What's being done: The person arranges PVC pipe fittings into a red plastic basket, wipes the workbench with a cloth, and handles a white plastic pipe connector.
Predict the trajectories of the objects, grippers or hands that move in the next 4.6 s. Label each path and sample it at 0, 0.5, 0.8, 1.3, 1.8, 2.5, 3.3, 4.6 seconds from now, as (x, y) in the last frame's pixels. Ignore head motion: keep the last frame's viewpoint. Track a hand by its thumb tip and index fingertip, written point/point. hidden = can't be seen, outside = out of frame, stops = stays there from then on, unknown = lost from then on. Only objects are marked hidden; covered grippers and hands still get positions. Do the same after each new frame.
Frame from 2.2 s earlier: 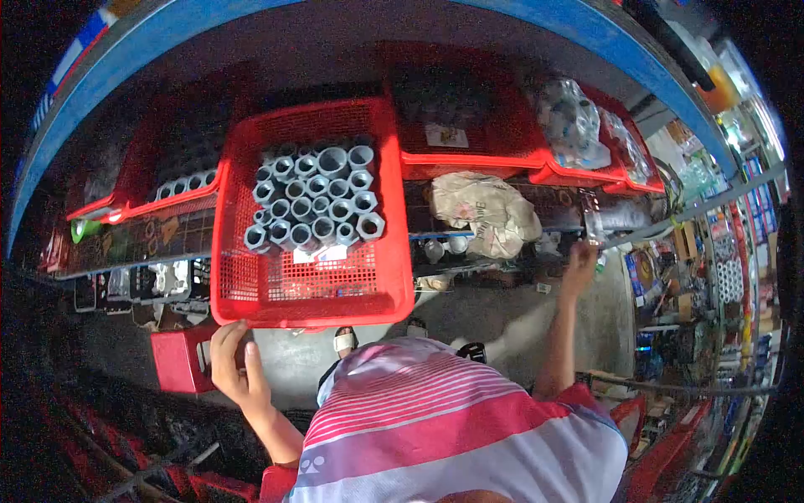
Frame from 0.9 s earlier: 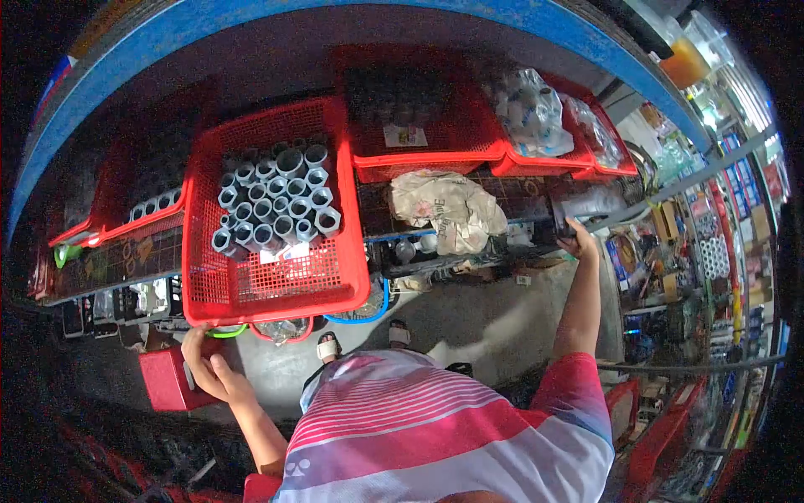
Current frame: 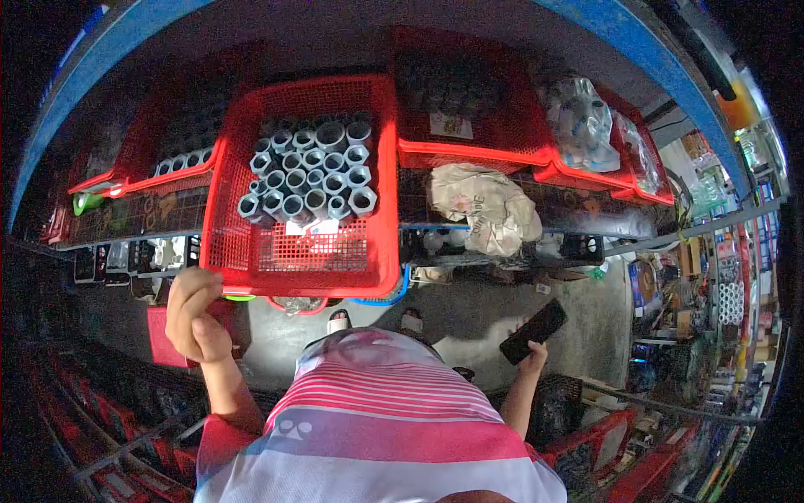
black smartphone: (533, 331) (440, 331) (454, 304) (441, 324) hidden hidden hidden (599, 205)
left hand: (199, 324)/(211, 288) (187, 339)/(204, 291) (179, 341)/(196, 291) (183, 307)/(191, 286) (209, 288)/(200, 267) (224, 276)/(197, 262) (229, 280)/(200, 259) (208, 329)/(194, 306)
right hand: (531, 342)/(531, 317) (445, 333)/(441, 331) (443, 308)/(450, 299) (438, 332)/(441, 329) (445, 311)/(446, 307) (459, 272)/(457, 271) (503, 287)/(497, 283) (589, 209)/(600, 212)

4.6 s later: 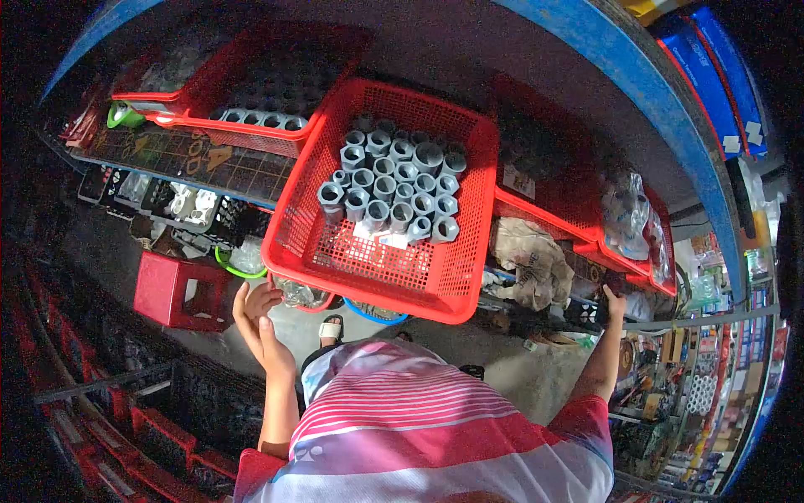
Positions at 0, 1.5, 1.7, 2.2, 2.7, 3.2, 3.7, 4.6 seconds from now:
black smartphone: (614, 284) (607, 301) stops
left hand: (261, 315)/(243, 282) (331, 297)/(326, 268) (335, 289)/(331, 269) (328, 276)/(324, 262) (531, 209)/(539, 175) (525, 153)/(532, 143) (518, 136)/(519, 130) (388, 201)/(388, 176)
right hand: (604, 285)/(611, 290) (489, 306)/(506, 286) (539, 313)/(558, 300) (595, 306)/(608, 301) (539, 183)/(546, 165) (544, 166)/(551, 155) (547, 166)/(548, 159) (580, 170)/(600, 160)

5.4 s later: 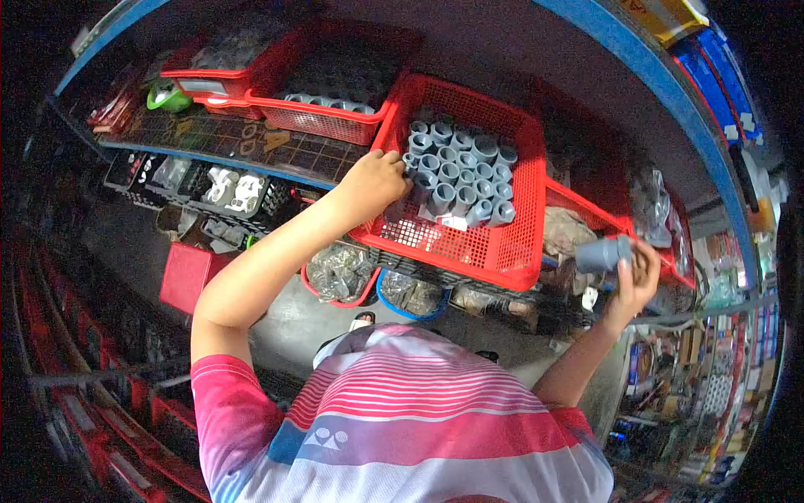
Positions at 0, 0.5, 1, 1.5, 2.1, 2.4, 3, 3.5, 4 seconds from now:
gray PVC pipe fitting: (603, 254) (431, 203) (421, 199) stops
gray PVC pipe fitting: hidden hidden hidden hidden hidden hidden hidden (562, 132) (312, 277)
left hand: (390, 199)/(400, 184) (299, 263)/(294, 250) (271, 273)/(266, 263) (460, 225)/(470, 204) (573, 132)/(576, 120) (547, 139)/(550, 132) (563, 124)/(563, 116) (562, 135)/(559, 122) (308, 307)/(282, 280)
right hand: (618, 258)/(639, 240) (437, 212)/(428, 179) (425, 215)/(419, 182) (603, 269)/(609, 255) (579, 306)/(585, 298) (620, 220)/(626, 211) (560, 156)/(563, 139) (571, 145)/(581, 128) (563, 188)/(566, 157)

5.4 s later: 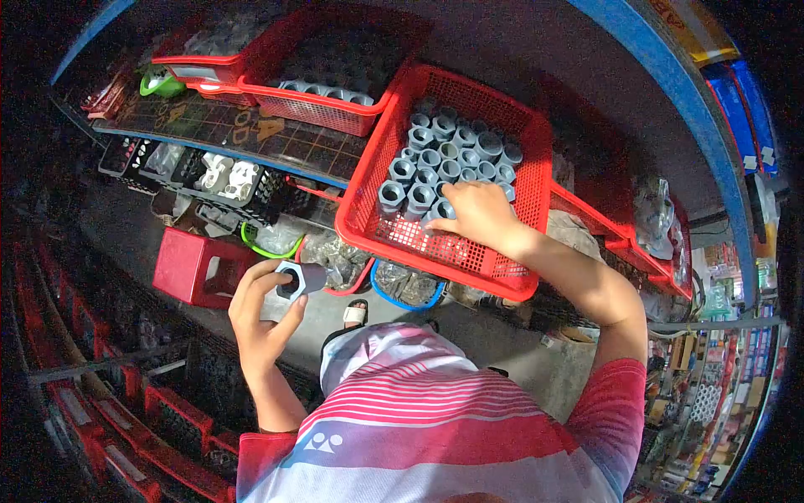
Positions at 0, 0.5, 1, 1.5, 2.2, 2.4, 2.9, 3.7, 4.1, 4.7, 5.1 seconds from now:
gray PVC pipe fitting: (300, 279) (321, 275) (391, 215) (405, 193) hidden hidden hidden hidden hidden hidden hidden
gray PVC pipe fitting: hidden hidden hidden hidden hidden hidden hidden hidden (547, 184) (440, 230) (419, 224)
gray PVC pipe fitting: hidden hidden hidden hidden hidden hidden hidden hidden hidden (601, 220) (564, 241)
left hand: (301, 299)/(284, 278) (321, 294)/(304, 272) (381, 239)/(398, 190) (389, 221)/(400, 215) (472, 207)/(478, 192) (563, 195)/(563, 183) (602, 145)/(607, 135) (583, 160)/(584, 155) (552, 192)/(557, 157) (436, 241)/(446, 220) (420, 229)/(428, 219)
right hand: (434, 227)/(454, 199) (435, 233)/(455, 205) (486, 223)/(490, 200) (573, 291)/(580, 280) (610, 213)/(614, 209) (597, 188)/(599, 177) (587, 155)/(598, 135) (560, 158)/(558, 139) (582, 150)/(584, 133) (608, 236)/(616, 202) (569, 258)/(573, 222)

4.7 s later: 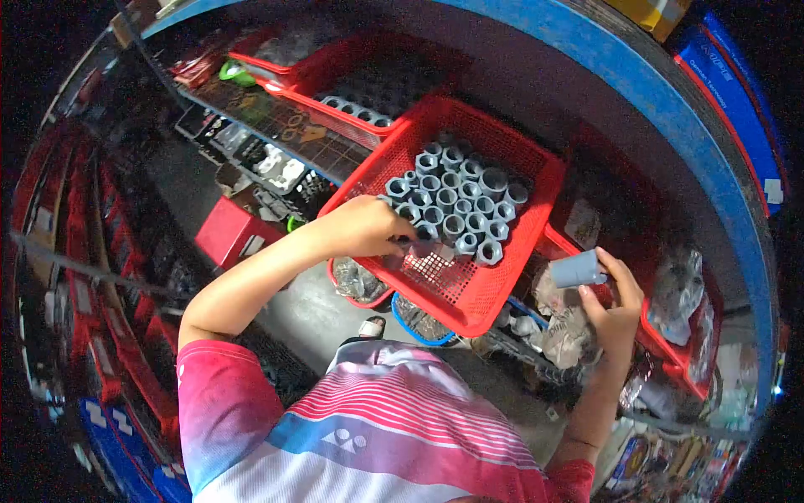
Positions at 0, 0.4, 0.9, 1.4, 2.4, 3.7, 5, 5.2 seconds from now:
gray PVC pipe fitting: (577, 269) (518, 281) (453, 255) (442, 252) (444, 245) hidden hidden (448, 245)
left hand: (395, 253)/(411, 237) (389, 241)/(398, 234) (385, 238)/(393, 237) (378, 247)/(397, 240) (373, 242)/(387, 227) (527, 249)/(527, 228) (586, 190)/(584, 180) (538, 193)/(536, 177)
right hand: (585, 290)/(597, 250) (524, 302)/(531, 260) (463, 272)/(456, 241) (448, 262)/(435, 239) (443, 259)/(453, 231) (609, 238)/(617, 225) (614, 238)/(612, 230) (638, 226)/(646, 208)

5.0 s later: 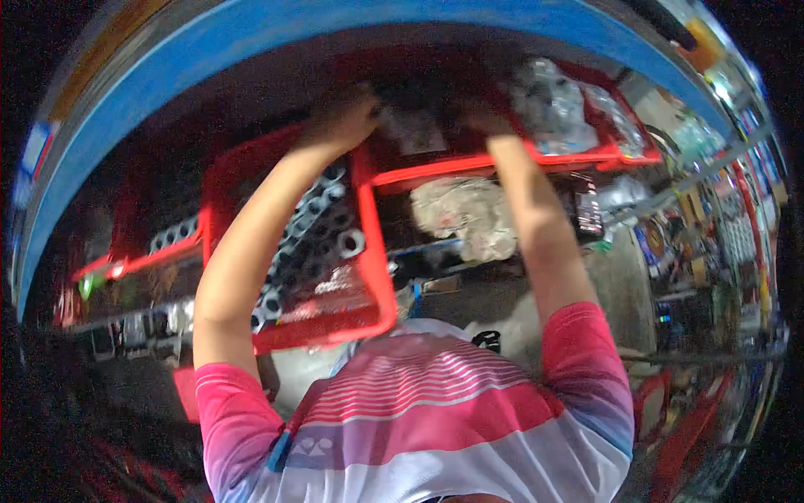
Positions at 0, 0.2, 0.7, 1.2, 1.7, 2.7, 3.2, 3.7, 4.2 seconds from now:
gray PVC pipe fitting: hidden (340, 165) (286, 302) (346, 273) (359, 254) (351, 260) stops
gray PVC pipe fitting: hidden hidden (534, 210) (541, 305) (504, 359) (333, 279) (352, 293) (349, 289) (357, 286)
left hand: (377, 115)/(370, 107) (316, 177)/(306, 165) (264, 314)/(259, 301) (325, 289)/(325, 278) (337, 273)/(335, 267) (262, 353)/(248, 335) (261, 351)/(249, 335) (265, 351)/(253, 336) (250, 352)/(246, 342)
right hand: (458, 115)/(451, 110) (465, 89)/(459, 69) (530, 229)/(554, 194) (530, 322)/(559, 309) (491, 374)/(521, 362) (337, 298)/(318, 265) (356, 306)/(335, 288) (351, 304)/(331, 281) (512, 247)/(526, 239)

